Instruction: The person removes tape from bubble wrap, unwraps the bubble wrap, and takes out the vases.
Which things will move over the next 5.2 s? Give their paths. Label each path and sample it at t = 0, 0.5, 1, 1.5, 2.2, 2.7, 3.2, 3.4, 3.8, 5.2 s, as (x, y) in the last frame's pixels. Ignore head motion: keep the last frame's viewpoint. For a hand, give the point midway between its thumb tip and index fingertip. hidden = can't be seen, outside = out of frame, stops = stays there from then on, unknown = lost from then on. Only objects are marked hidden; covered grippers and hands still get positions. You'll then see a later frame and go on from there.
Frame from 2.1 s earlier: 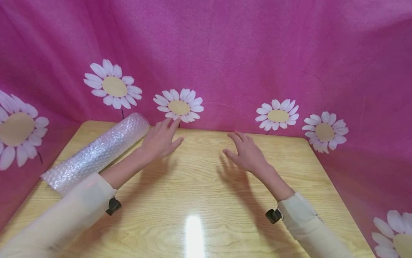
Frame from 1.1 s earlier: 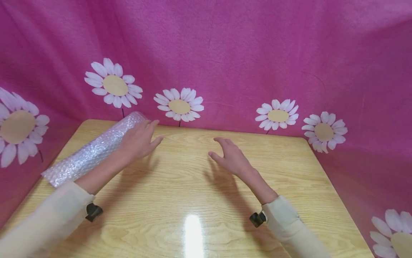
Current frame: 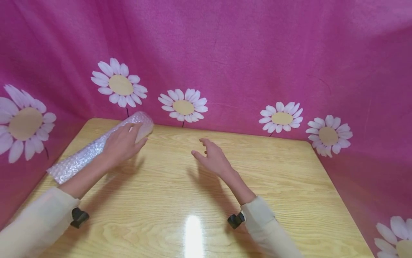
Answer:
bubble-wrapped blue vase: (103, 149) (103, 149) (103, 149) (103, 149) (103, 149) (103, 149) (103, 149) (103, 149) (106, 150) (113, 152)
left hand: (149, 131) (142, 130) (133, 127) (126, 128) (116, 129) (115, 129) (115, 129) (116, 130) (115, 134) (123, 143)
right hand: (199, 144) (186, 144) (171, 143) (159, 144) (152, 142) (146, 140) (140, 143) (139, 143) (133, 147) (130, 146)

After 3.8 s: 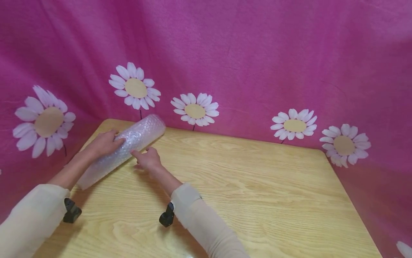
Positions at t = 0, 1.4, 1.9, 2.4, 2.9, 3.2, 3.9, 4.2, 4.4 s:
bubble-wrapped blue vase: (120, 150) (127, 152) (135, 151) (144, 152) (154, 156) (163, 158) (179, 162) (186, 164) (190, 165)
left hand: (128, 135) (135, 144) (141, 142) (149, 144) (158, 149) (166, 151) (180, 155) (187, 157) (192, 157)
right hand: (145, 149) (142, 148) (149, 144) (158, 145) (167, 147) (175, 149) (191, 154) (197, 155) (202, 155)

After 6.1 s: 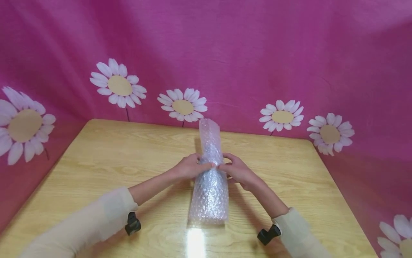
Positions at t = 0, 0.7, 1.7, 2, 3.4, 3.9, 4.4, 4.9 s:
bubble-wrapped blue vase: (211, 170) (218, 175) stops
left hand: (211, 162) (218, 168) (217, 169) (214, 167) (218, 175) stops
right hand: (220, 159) (226, 164) (227, 165) (227, 165) (227, 166) (227, 166) (227, 165) (220, 177)

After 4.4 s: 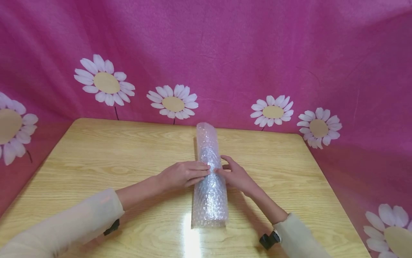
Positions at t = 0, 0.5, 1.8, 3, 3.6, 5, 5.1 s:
right hand: (219, 161) (212, 174) (216, 186) (216, 183) (216, 181) (230, 174) (230, 174)

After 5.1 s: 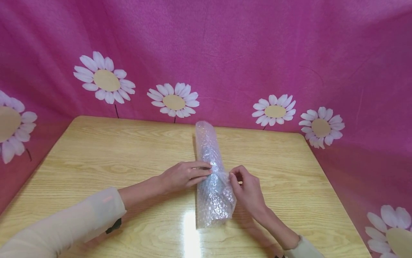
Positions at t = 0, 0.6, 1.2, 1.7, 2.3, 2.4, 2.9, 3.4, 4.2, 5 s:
right hand: (232, 174) (228, 174) (219, 163) (215, 152) (216, 146) (216, 146) (215, 144) (214, 144) (217, 142) (223, 141)

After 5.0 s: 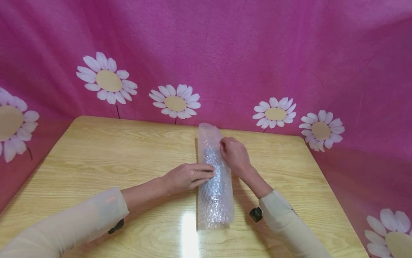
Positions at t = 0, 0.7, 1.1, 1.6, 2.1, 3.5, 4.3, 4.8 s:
left hand: (213, 176) (213, 176) (214, 175) (214, 175) (215, 175) (210, 175) (199, 174) (198, 174)
right hand: (224, 143) (232, 148) (239, 153) (244, 156) (248, 154) (222, 165) (217, 164) (214, 168)

